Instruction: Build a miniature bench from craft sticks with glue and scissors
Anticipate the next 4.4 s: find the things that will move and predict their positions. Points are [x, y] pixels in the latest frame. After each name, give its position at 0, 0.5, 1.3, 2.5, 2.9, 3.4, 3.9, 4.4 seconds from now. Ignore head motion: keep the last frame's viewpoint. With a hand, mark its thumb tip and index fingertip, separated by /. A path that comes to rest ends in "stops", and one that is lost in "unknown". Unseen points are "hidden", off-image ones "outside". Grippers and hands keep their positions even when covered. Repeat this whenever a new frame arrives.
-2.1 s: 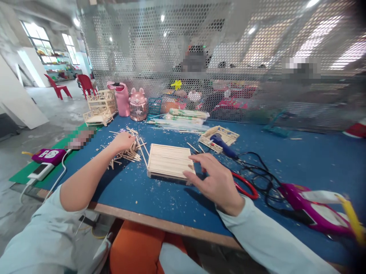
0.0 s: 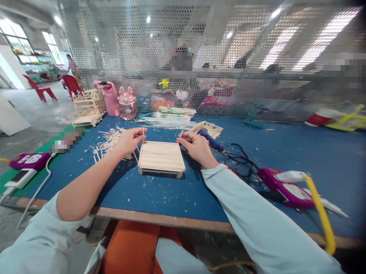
short wooden stick: [144, 135] [143, 135] [147, 128] [163, 142] [163, 145] [165, 152] [163, 151] [161, 150]
short wooden stick: [180, 137] [180, 136] [182, 131] [165, 142] [165, 145] [166, 152] [164, 152] [163, 151]
left hand: [145, 137]/[148, 132] [145, 137]/[147, 137] [154, 132]/[153, 128] [171, 148]/[169, 151] [171, 151]/[167, 159] [172, 155]/[166, 164] [172, 149]/[168, 155] [167, 145]/[162, 153]
right hand: [178, 139]/[178, 140] [178, 140]/[177, 140] [180, 133]/[179, 133] [160, 165]/[159, 134] [158, 162]/[157, 133] [159, 166]/[155, 140] [159, 173]/[166, 124] [162, 163]/[159, 137]

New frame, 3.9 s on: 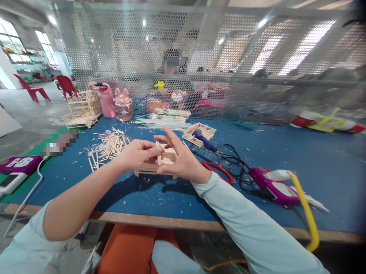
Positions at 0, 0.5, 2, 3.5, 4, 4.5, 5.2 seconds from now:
scissors with red and yellow handles: [206, 164] [206, 164] [194, 116] [191, 129] [185, 131] [179, 136] [180, 147]
short wooden stick: [158, 152] [157, 151] [168, 134] [166, 144] [168, 145] [165, 146] [163, 137]
short wooden stick: [160, 154] [159, 153] [169, 136] [168, 145] [170, 146] [167, 146] [164, 137]
left hand: [168, 150]/[163, 156] [163, 146]/[158, 154] [167, 125]/[167, 131] [169, 140]/[166, 146] [170, 149]/[175, 143] [167, 150]/[169, 152] [165, 139]/[166, 142]
right hand: [155, 175]/[161, 125] [158, 164]/[155, 138] [172, 128]/[178, 120] [169, 145]/[176, 131] [166, 148]/[174, 132] [165, 146]/[171, 131] [181, 159]/[169, 149]

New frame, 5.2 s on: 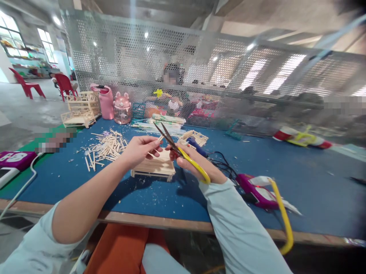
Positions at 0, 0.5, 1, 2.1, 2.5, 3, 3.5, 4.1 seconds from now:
left hand: [162, 141]/[163, 144] [164, 142]/[165, 146] [160, 143]/[159, 151] [161, 144]/[161, 150] [161, 147]/[163, 149] [162, 150]/[163, 154] [160, 147]/[158, 153] [163, 149]/[163, 153]
right hand: [176, 160]/[165, 151] [169, 162]/[163, 153] [160, 158]/[169, 150] [159, 159]/[167, 148] [159, 164]/[167, 148] [159, 164]/[169, 152] [161, 159]/[171, 153] [160, 159]/[170, 152]

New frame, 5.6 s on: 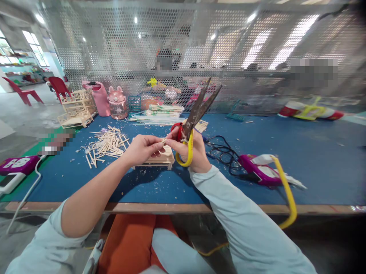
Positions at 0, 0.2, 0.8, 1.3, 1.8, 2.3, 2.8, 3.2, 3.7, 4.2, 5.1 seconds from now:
scissors with red and yellow handles: [189, 126] [186, 127] [175, 133] [164, 139] [167, 140] [166, 140] [169, 135] [174, 128] [184, 125] [172, 139] [183, 124]
short wooden stick: [164, 142] [163, 143] [159, 138] hidden hidden hidden [155, 134] [157, 136] [161, 137] [162, 139] [164, 144]
short wooden stick: [165, 142] [164, 143] [160, 139] hidden hidden hidden [156, 135] [158, 136] [162, 138] [163, 140] [165, 145]
left hand: [165, 145]/[167, 148] [165, 145]/[169, 146] [161, 138]/[163, 141] [149, 142]/[158, 142] [152, 144]/[158, 147] [150, 143]/[153, 149] [160, 136]/[159, 141] [161, 130]/[162, 133] [158, 132]/[162, 130] [159, 152]/[165, 154] [171, 146]/[171, 149]
right hand: [166, 141]/[170, 139] [166, 141]/[170, 140] [165, 141]/[170, 137] [158, 151]/[165, 138] [160, 152]/[166, 137] [160, 150]/[167, 141] [160, 140]/[172, 143] [157, 143]/[165, 141] [165, 138]/[171, 139] [160, 150]/[169, 145] [165, 140]/[172, 137]

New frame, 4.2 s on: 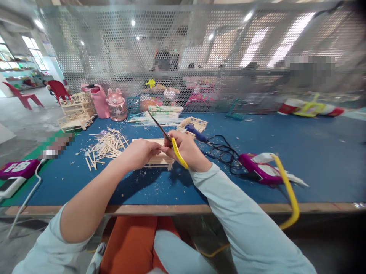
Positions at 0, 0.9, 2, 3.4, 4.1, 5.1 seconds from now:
scissors with red and yellow handles: [170, 139] [182, 124] [171, 136] [169, 140] [166, 139] [166, 140]
short wooden stick: [161, 140] [163, 144] [152, 133] hidden hidden hidden
short wooden stick: [162, 141] [164, 145] [153, 133] hidden hidden hidden
left hand: [158, 153]/[165, 154] [170, 146]/[170, 150] [156, 136]/[158, 136] [157, 140]/[158, 147] [146, 144]/[160, 141] [153, 142]/[159, 143]
right hand: [159, 150]/[168, 146] [164, 140]/[171, 138] [164, 145]/[169, 138] [172, 147]/[171, 148] [168, 148]/[167, 140] [170, 148]/[170, 145]

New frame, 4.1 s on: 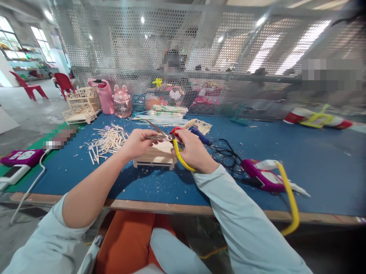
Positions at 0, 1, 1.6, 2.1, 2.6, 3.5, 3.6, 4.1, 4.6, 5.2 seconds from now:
scissors with red and yellow handles: [170, 139] [170, 140] [173, 137] [168, 140] [170, 141] [170, 141] [170, 141] [170, 142] [183, 130] [186, 129]
left hand: [151, 142]/[165, 140] [157, 140]/[163, 142] [159, 136]/[164, 140] [163, 144]/[162, 150] [164, 146]/[164, 150] [160, 148]/[163, 150] [160, 149]/[164, 150] [161, 148]/[166, 149] [159, 126]/[159, 130] [164, 132]/[165, 123]
right hand: [172, 148]/[171, 140] [174, 148]/[174, 145] [174, 148]/[171, 139] [173, 150]/[169, 142] [174, 150]/[169, 137] [172, 148]/[170, 143] [172, 148]/[170, 141] [172, 148]/[168, 141] [171, 138]/[175, 139] [162, 139]/[169, 140]

